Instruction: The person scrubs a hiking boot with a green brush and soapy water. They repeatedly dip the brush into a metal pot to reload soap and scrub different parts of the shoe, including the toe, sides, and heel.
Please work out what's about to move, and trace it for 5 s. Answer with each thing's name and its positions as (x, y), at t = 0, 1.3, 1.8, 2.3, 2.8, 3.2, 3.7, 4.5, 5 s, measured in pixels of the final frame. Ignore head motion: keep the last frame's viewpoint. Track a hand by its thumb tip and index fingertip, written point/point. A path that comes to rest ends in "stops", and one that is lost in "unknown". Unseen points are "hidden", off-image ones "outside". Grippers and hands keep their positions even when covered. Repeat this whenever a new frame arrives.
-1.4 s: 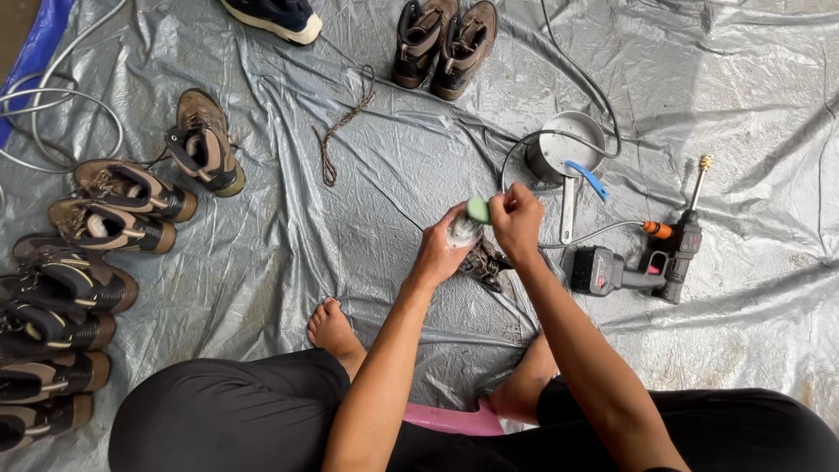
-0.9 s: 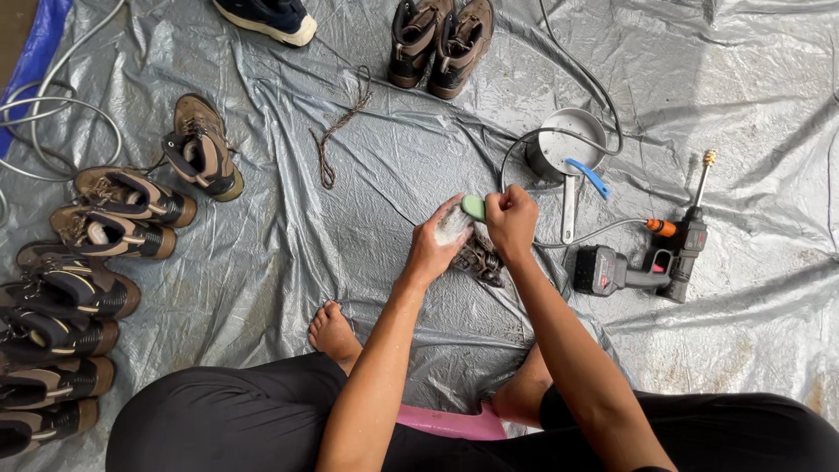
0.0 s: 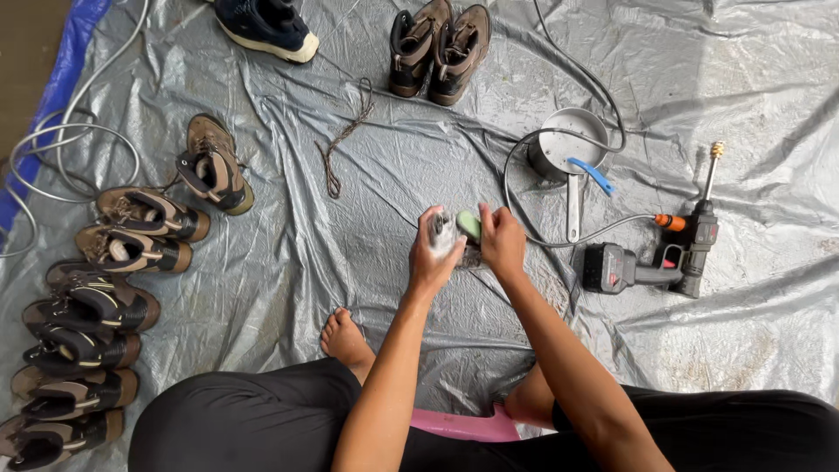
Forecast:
soapy brown hiking boot: (452, 239) (462, 256) (467, 263) (472, 258) (468, 253) (466, 264) (478, 253) (468, 241) (468, 239)
green scrub brush: (471, 226) (452, 245) (459, 244) (427, 244) (435, 241) (467, 222) (498, 218) (502, 238) (505, 233)
left hand: (468, 244)/(442, 208) (416, 247)/(424, 237) (427, 248)/(434, 232) (418, 242)/(435, 236) (421, 235)/(442, 249) (433, 234)/(454, 236) (456, 243)/(463, 229) (492, 265)/(481, 236) (497, 255)/(480, 231)
right hand: (481, 204)/(492, 229) (455, 256)/(454, 243) (459, 257)/(457, 242) (435, 260)/(431, 245) (442, 260)/(437, 255) (468, 235)/(464, 218) (501, 230)/(501, 217) (495, 252)/(497, 230) (501, 247)/(503, 226)

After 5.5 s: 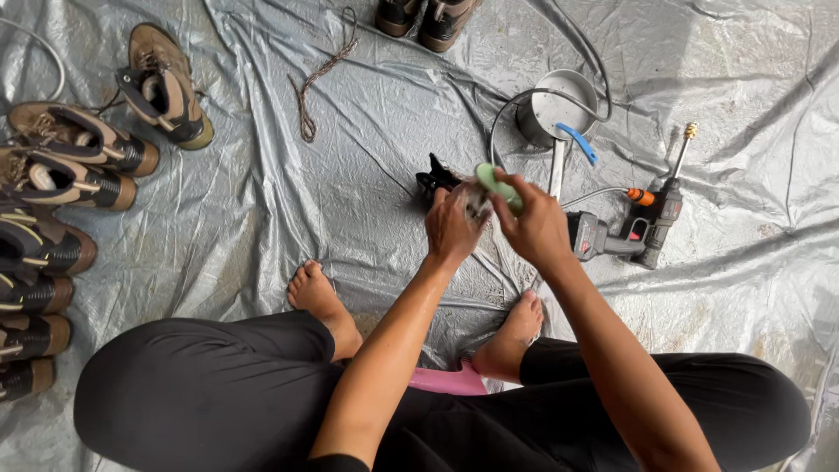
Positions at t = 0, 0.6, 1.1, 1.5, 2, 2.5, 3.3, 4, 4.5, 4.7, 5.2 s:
soapy brown hiking boot: (456, 193) (461, 193) (456, 199) (456, 189) (470, 191) (473, 195) (466, 191) (479, 194) (464, 191) (467, 190) (443, 177)
green scrub brush: (496, 184) (511, 178) (507, 182) (473, 209) (512, 180) (507, 195) (488, 205) (505, 194) (486, 203) (506, 185) (547, 128)
left hand: (490, 211)/(478, 189) (496, 210)/(482, 187) (489, 217)/(472, 188) (490, 211)/(475, 183) (498, 213)/(490, 187) (501, 220)/(496, 195) (503, 221)/(496, 197) (508, 226)/(503, 203) (498, 218)/(494, 196) (499, 214)/(487, 186) (452, 188)/(437, 164)
right hand: (492, 199)/(492, 180) (504, 192)/(507, 176) (497, 200)/(501, 179) (473, 224)/(475, 206) (519, 185)/(509, 171) (507, 192)/(517, 185) (488, 193)/(497, 191) (505, 187)/(520, 181) (484, 197)/(498, 191) (509, 178)/(521, 176) (554, 134)/(562, 131)

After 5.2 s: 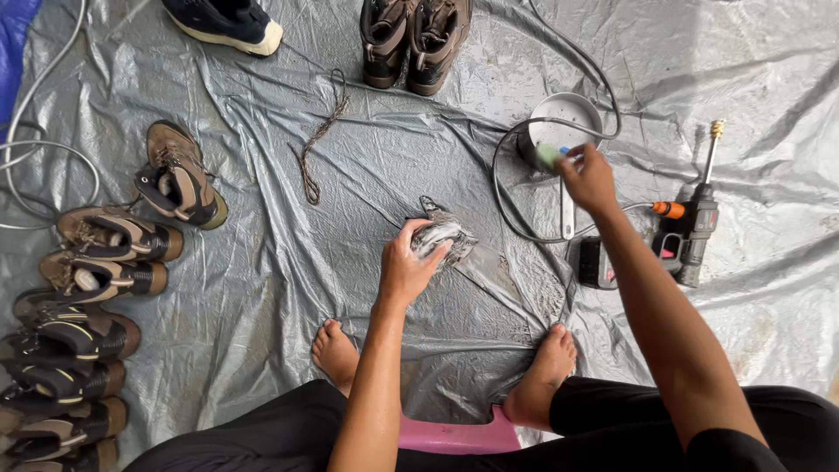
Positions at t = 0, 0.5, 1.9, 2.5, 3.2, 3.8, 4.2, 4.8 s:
soapy brown hiking boot: (439, 236) (436, 239) (444, 272) (448, 238) (444, 291) (449, 249) (443, 260) (449, 247)
green scrub brush: (549, 156) (569, 153) (556, 136) (443, 243) (474, 243) (423, 274) (435, 240) (423, 271)
left hand: (449, 247)/(431, 223) (414, 274)/(412, 243) (412, 272)/(388, 280) (427, 254)/(406, 261) (428, 276)/(414, 292) (425, 284)/(412, 283) stops
right hand: (557, 162)/(566, 157) (562, 162)/(571, 156) (552, 141)/(556, 131) (443, 259)/(444, 239) (466, 254)/(473, 237) (426, 280)/(417, 256) (442, 251)/(439, 230) (423, 282)/(425, 271)

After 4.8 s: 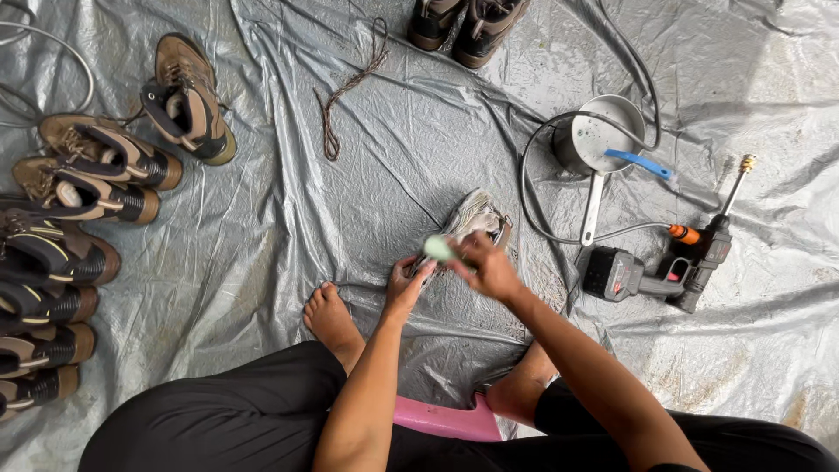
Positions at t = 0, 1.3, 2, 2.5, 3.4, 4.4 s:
soapy brown hiking boot: (465, 229) (459, 232) (454, 245) (466, 239) (454, 239) (452, 238)
green scrub brush: (442, 249) (464, 225) (483, 210) (431, 273) (466, 224) (460, 216)
left hand: (441, 261)/(421, 258) (439, 256)/(419, 255) (443, 261)/(417, 256) (443, 289)/(426, 271) (433, 282)/(421, 278) (432, 278)/(416, 273)
right hand: (441, 261)/(443, 249) (468, 237)/(471, 224) (480, 223)/(486, 205) (447, 289)/(434, 263) (470, 240)/(473, 231) (463, 230)/(467, 231)

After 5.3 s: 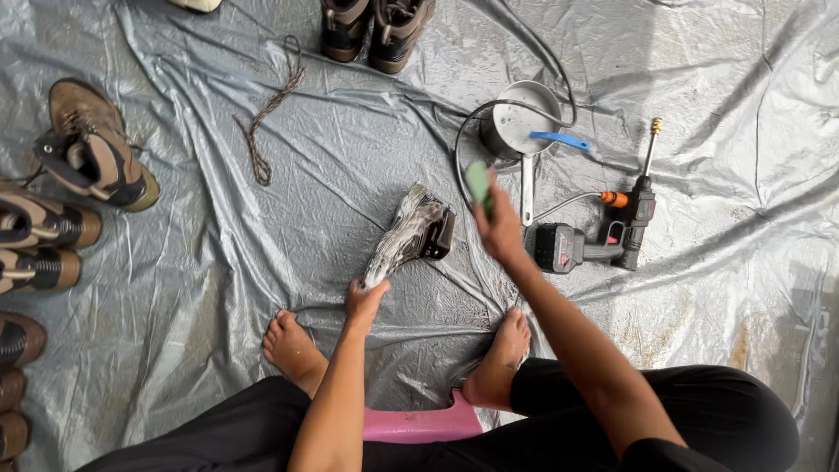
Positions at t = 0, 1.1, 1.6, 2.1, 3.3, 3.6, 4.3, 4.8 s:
soapy brown hiking boot: (408, 235) (412, 217) (414, 217) (413, 214) (421, 209) (421, 211) (416, 212) (411, 215)
green scrub brush: (480, 185) (425, 193) (406, 195) (407, 199) (386, 221) (385, 231) (387, 229) (368, 275)
left hand: (394, 286)/(373, 279) (405, 263)/(390, 263) (401, 265)/(377, 266) (398, 267)/(377, 265) (402, 264)/(385, 266) (406, 264)/(387, 267) (405, 259)/(383, 258) (363, 263)/(366, 241)
right hand: (473, 203)/(485, 175) (429, 211)/(430, 200) (424, 221)/(427, 210) (415, 215)/(417, 201) (402, 236)/(400, 233) (401, 243)/(408, 246) (402, 245)/(404, 235) (384, 289)/(386, 286)

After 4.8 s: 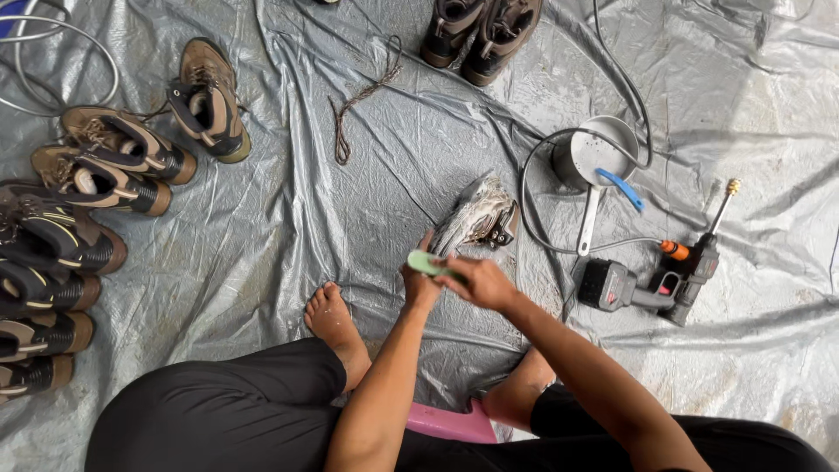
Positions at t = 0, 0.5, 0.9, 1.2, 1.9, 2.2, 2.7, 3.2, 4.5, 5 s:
soapy brown hiking boot: (475, 219) (459, 228) (482, 216) (480, 212) (484, 211) (482, 208) (481, 214) (481, 210) (467, 233) (474, 236)
green scrub brush: (427, 264) (479, 210) (461, 234) (469, 209) (462, 217) (459, 215) (508, 185) (457, 220) (592, 168) (448, 238)
left hand: (420, 252)/(426, 234) (448, 262)/(429, 249) (464, 252)/(447, 216) (467, 235)/(454, 220) (460, 238)/(450, 225) (455, 234)/(448, 224) (466, 229)/(457, 217) (449, 239)/(443, 230) (489, 198)/(461, 176) (437, 252)/(433, 258)
right hand: (439, 280)/(441, 278) (478, 231)/(491, 213) (471, 250)/(477, 242) (476, 224)/(478, 219) (465, 232)/(467, 224) (462, 230)/(466, 223) (503, 194)/(510, 193) (463, 238)/(465, 230) (587, 176)/(594, 170) (455, 259)/(454, 247)

